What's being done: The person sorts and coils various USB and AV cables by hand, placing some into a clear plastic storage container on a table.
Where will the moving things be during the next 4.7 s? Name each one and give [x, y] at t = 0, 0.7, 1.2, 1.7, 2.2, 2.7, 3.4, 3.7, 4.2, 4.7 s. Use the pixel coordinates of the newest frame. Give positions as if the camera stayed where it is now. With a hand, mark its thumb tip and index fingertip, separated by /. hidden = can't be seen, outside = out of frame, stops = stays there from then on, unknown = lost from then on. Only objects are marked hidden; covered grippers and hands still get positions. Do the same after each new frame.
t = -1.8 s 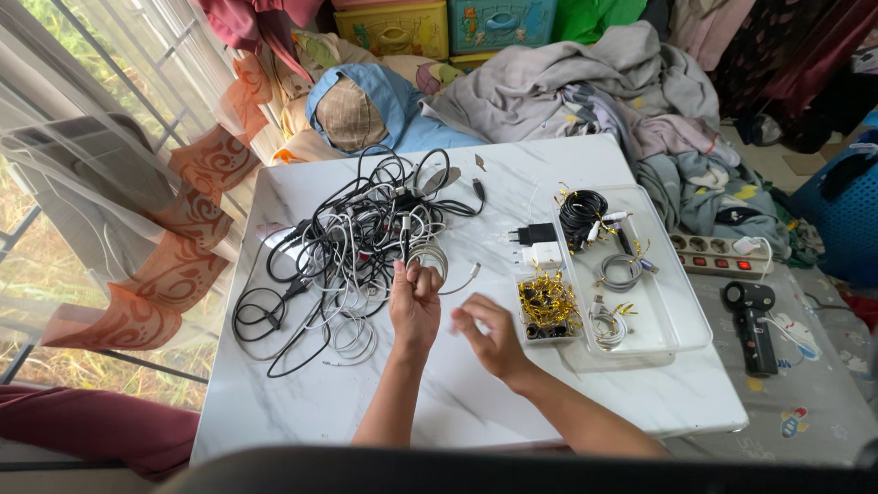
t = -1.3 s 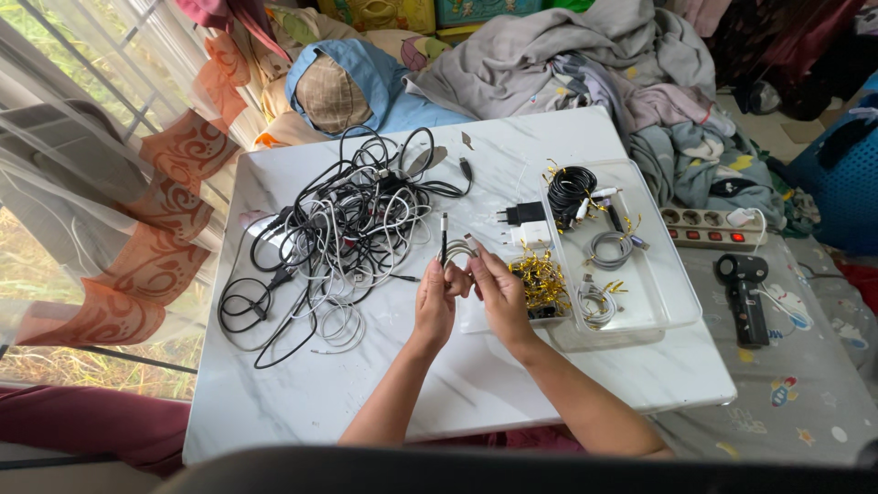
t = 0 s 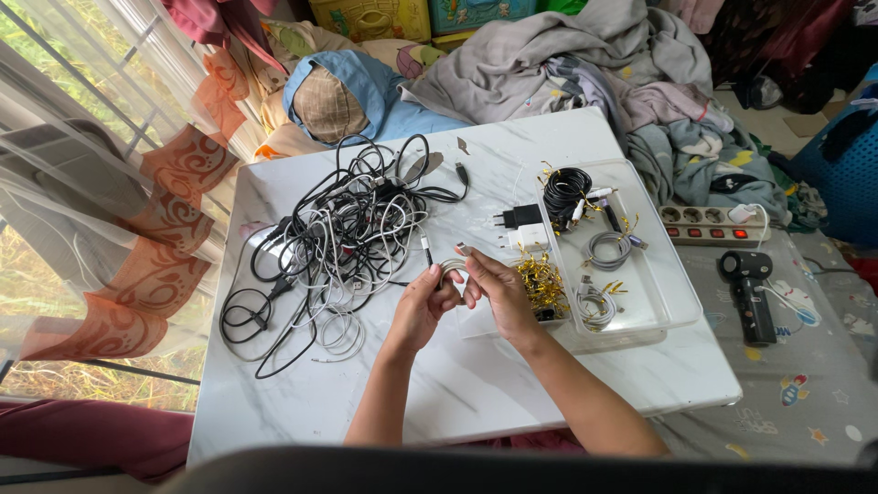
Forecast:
grey braided USB cable: [451, 270] [441, 271] [459, 278] [450, 276] [457, 280] [457, 286] [442, 272] [429, 268] [453, 278] [462, 281]
left hand: [434, 263]/[458, 278] [410, 260]/[442, 263] [433, 268]/[464, 273] [426, 261]/[439, 276] [436, 267]/[445, 294] [446, 276]/[461, 299] [422, 266]/[436, 269] [402, 263]/[412, 274] [422, 269]/[432, 287] [451, 275]/[463, 290]
right hand: [472, 263]/[456, 250] [483, 256]/[469, 245] [478, 266]/[467, 252] [464, 273]/[456, 258] [468, 269]/[457, 258] [462, 276]/[449, 270] [471, 263]/[447, 256] [463, 271]/[444, 259] [478, 260]/[470, 244] [463, 271]/[457, 262]

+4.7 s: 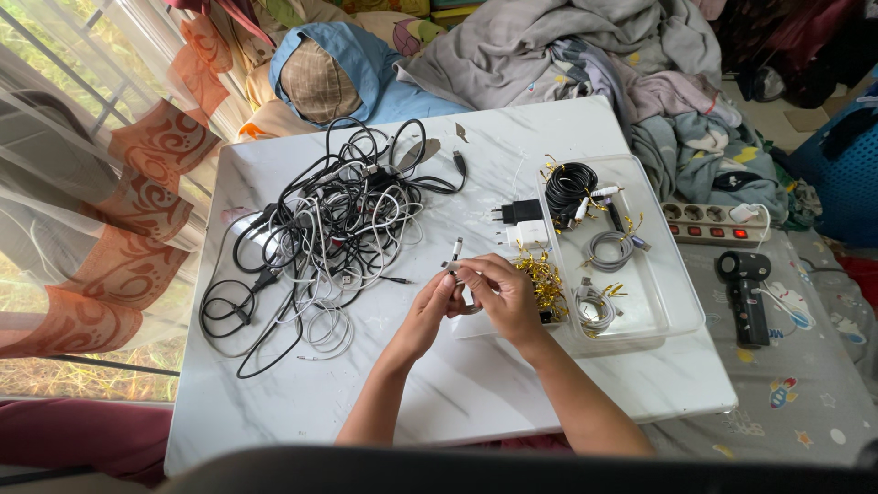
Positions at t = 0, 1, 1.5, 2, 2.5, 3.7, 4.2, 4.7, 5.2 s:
grey braided USB cable: [460, 284] [441, 282] [441, 286] [447, 291] [457, 287] [454, 279] stops
left hand: [448, 278]/[460, 293] [417, 270]/[420, 269] [424, 276]/[424, 280] [433, 281]/[434, 285] [454, 288]/[455, 272] [437, 274]/[436, 259] stops
right hand: [462, 275]/[456, 265] [453, 288]/[450, 254] [461, 283]/[448, 245] [464, 274]/[455, 271] [468, 278]/[462, 274] [550, 235]/[544, 229] [519, 262]/[520, 259] [506, 263]/[513, 257] [531, 252]/[529, 242]

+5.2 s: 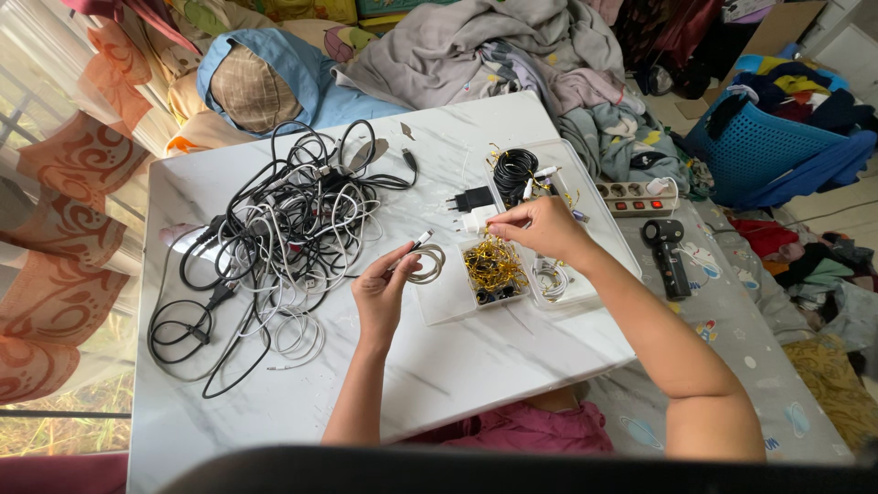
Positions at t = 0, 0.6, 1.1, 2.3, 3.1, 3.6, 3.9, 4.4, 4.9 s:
grey braided USB cable: [425, 263] [432, 261] [433, 258] [448, 286] [442, 295] [450, 259] [432, 230] [446, 194] [435, 209]
gold twist tie: [486, 229] [435, 273] [438, 254] [448, 261] [454, 278] [475, 245] [475, 220] [473, 182] [469, 207]
left hand: [413, 260]/[408, 244] [428, 265]/[422, 251] [437, 281]/[447, 261] [443, 274]/[442, 259] [450, 287]/[428, 270] [461, 286]/[453, 260] [383, 203]/[416, 232] [396, 220]/[436, 188] [394, 206]/[420, 214]
right hand: [496, 233]/[493, 224] [445, 277]/[442, 279] [451, 264]/[450, 270] [465, 282]/[458, 267] [462, 282]/[457, 272] [485, 239]/[475, 235] [483, 216]/[486, 210] [488, 181]/[484, 180] [475, 205]/[479, 200]

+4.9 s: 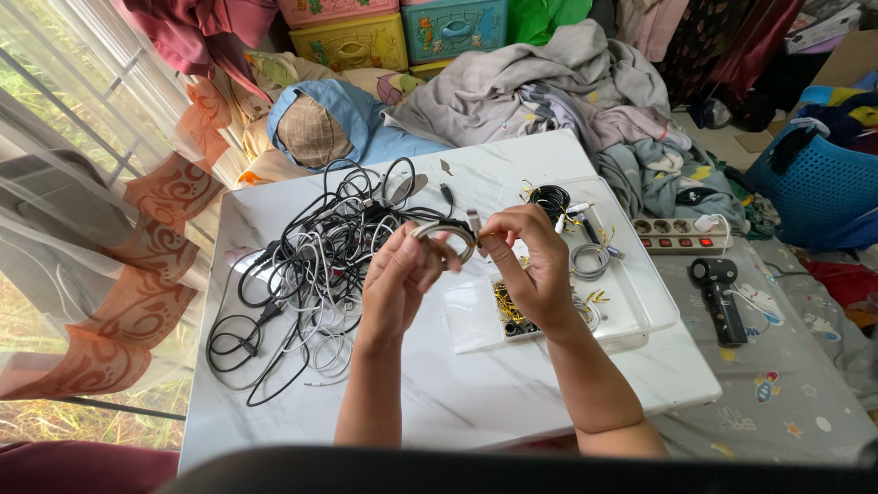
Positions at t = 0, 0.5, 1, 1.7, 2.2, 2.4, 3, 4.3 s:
grey braided USB cable: [446, 242] [451, 231] [443, 234] [458, 254] [458, 249] [467, 248] [468, 249] [487, 251]
gold twist tie: [477, 240] hidden hidden hidden hidden hidden [482, 260] hidden
left hand: [409, 239]/[434, 245] [406, 227]/[438, 242] [398, 219]/[437, 231] [452, 249]/[457, 244] [444, 244]/[446, 221] [453, 259]/[454, 248] [451, 258]/[448, 236] [473, 268]/[471, 246]
right hand: [482, 238]/[487, 234] [493, 230]/[476, 202] [481, 238]/[462, 210] [493, 238]/[459, 226] [480, 268]/[467, 264] [492, 254]/[478, 251] [484, 250]/[475, 224] [498, 328]/[500, 323]

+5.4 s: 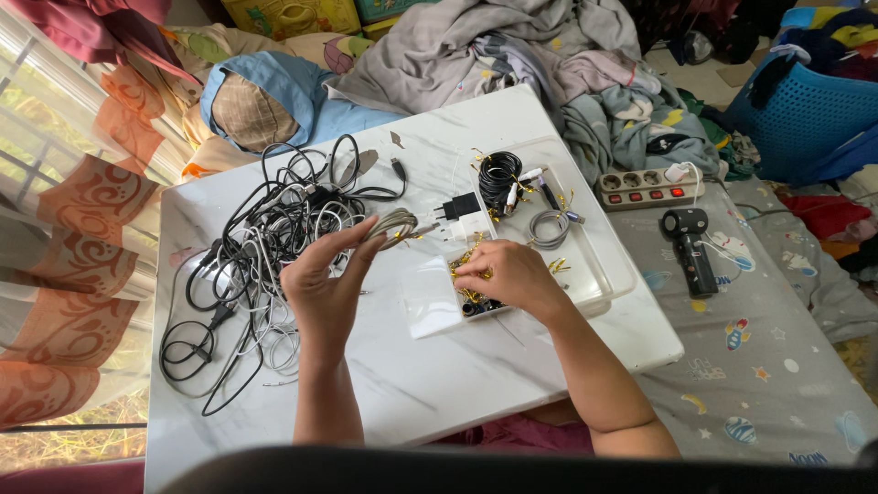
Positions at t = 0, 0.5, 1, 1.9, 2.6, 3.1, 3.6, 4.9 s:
grey braided USB cable: [394, 228] [407, 230] [418, 239] [395, 253] [373, 239] [390, 273] [374, 255] [393, 255]
gold twist tie: [402, 235] [408, 241] [422, 246] [393, 264] [381, 255] [390, 295] [381, 267] hidden
gold twist tie: hidden hidden hidden hidden [434, 245] [398, 266] [399, 282] [384, 238]
left hand: [379, 240]/[367, 217] [394, 243]/[384, 220] [402, 251]/[397, 227] [380, 265]/[371, 241] [363, 246]/[353, 230] [379, 271]/[383, 256] [360, 260]/[359, 249] [379, 265]/[382, 231]
right hand: [459, 279]/[462, 269] [473, 264]/[463, 255] [469, 252]/[478, 246] [471, 251]/[470, 252] [461, 246]/[456, 240] [413, 276]/[408, 260] [424, 291]/[418, 279] [401, 261]/[401, 254]

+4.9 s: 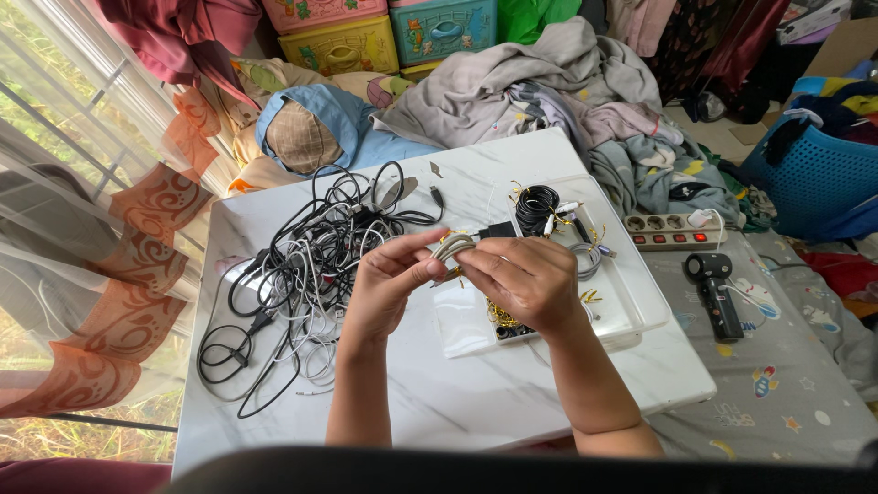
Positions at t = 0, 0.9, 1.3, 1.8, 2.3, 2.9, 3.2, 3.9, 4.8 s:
grey braided USB cable: [454, 255] [444, 257] [444, 269] [450, 314] [437, 228] [414, 232] [414, 225] [459, 297] [459, 267]
gold twist tie: hidden hidden [424, 292] [440, 349] [401, 231] [383, 219] [377, 210] hidden [454, 288]
gold twist tie: [451, 236] hidden hidden [483, 258] [490, 228] [463, 259] [467, 237] hidden [473, 232]
left hand: [437, 265]/[442, 234] [439, 262]/[440, 237] [420, 266]/[436, 233] [439, 308]/[445, 279] [436, 243]/[443, 271] [398, 236]/[417, 235] [428, 247]/[427, 218] [438, 290]/[441, 316] [432, 252]/[445, 273]
right hand: [463, 260]/[468, 252] [465, 256]/[453, 240] [476, 250]/[475, 238] [472, 278]/[466, 270] [475, 231]/[480, 219] [463, 243]/[453, 242] [456, 237]/[457, 229] [482, 293]/[477, 289] [461, 257]/[458, 245]

